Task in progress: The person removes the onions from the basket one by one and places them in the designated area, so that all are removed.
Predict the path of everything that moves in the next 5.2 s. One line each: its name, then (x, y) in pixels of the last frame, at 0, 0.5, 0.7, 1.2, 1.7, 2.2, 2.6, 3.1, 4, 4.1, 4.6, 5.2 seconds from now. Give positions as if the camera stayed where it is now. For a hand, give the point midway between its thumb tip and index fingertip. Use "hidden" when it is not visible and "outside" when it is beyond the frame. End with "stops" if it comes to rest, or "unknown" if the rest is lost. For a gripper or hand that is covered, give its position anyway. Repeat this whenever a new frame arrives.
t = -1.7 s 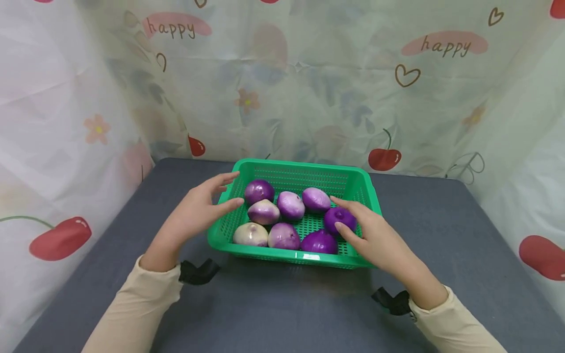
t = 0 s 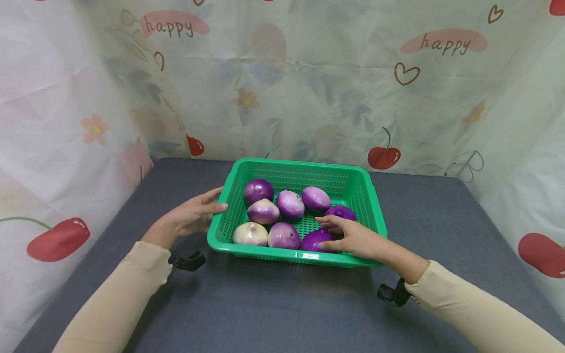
dark purple onion: (317, 242) (317, 242) (317, 242) (318, 242) (317, 242) (317, 242) (317, 239) (345, 215) (404, 188) (402, 191) (397, 201) (397, 202)
right hand: (316, 230) (316, 233) (317, 234) (315, 237) (313, 238) (313, 238) (314, 235) (344, 210) (399, 183) (397, 187) (390, 194) (392, 196)

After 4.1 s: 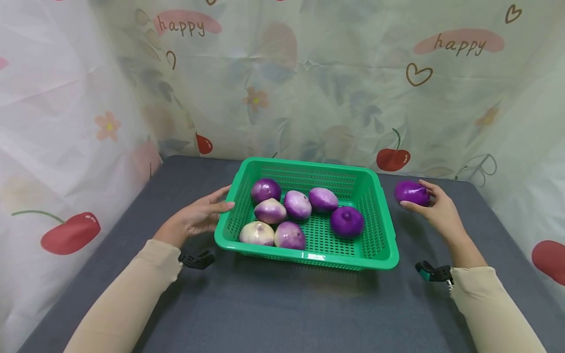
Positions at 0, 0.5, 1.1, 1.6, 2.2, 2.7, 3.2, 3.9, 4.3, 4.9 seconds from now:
dark purple onion: (411, 194) (406, 203) (406, 205) stops

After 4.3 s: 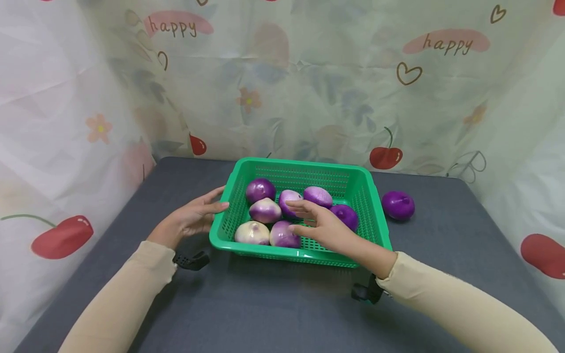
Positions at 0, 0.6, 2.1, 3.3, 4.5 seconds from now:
cream and purple onion: (284, 235) (284, 235) (293, 223) (415, 166) (445, 197)
right hand: (287, 214) (286, 219) (289, 218) (414, 165) (436, 195)

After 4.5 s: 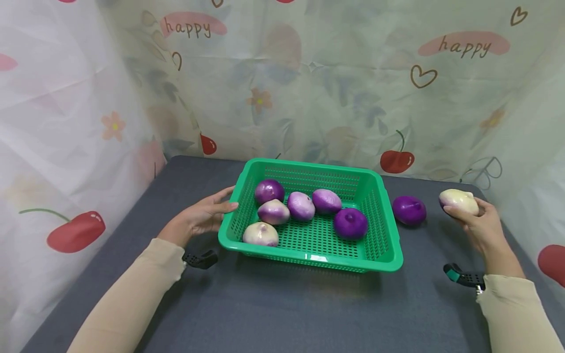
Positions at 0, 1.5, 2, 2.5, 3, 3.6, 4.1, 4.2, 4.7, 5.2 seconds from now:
cream and purple onion: (459, 203) (443, 215) stops
dark purple onion: (350, 224) (350, 224) (350, 224) (350, 224) (350, 224) (350, 224) (350, 224) (350, 224) (344, 226) (330, 235)
right hand: (449, 201) (437, 211) (436, 210) (440, 204) (419, 170) (348, 191) (337, 200) (336, 201) (333, 215) (327, 231)

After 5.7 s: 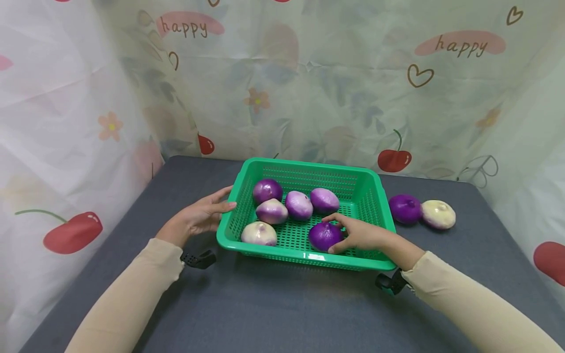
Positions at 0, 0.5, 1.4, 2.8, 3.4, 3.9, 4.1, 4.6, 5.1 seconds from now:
dark purple onion: (326, 236) (324, 231) (399, 175) (476, 213) (472, 216) stops
right hand: (324, 233) (323, 227) (399, 176) (474, 211) (471, 214) unknown

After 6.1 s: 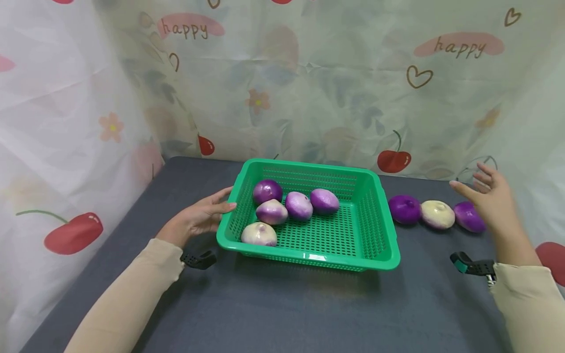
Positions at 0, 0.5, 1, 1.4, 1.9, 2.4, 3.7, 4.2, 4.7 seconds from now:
purple and lilac onion: (298, 206) (298, 206) (298, 206) (298, 206) (298, 206) (300, 209) (336, 158) (386, 165) (424, 188)
pale lilac onion: (324, 201) (324, 201) (324, 201) (324, 201) (324, 201) (336, 199) (338, 207) stops
right hand: (457, 169) (384, 140) (309, 160) (291, 177) (292, 186) (293, 206) (333, 154) (378, 160) (419, 186)

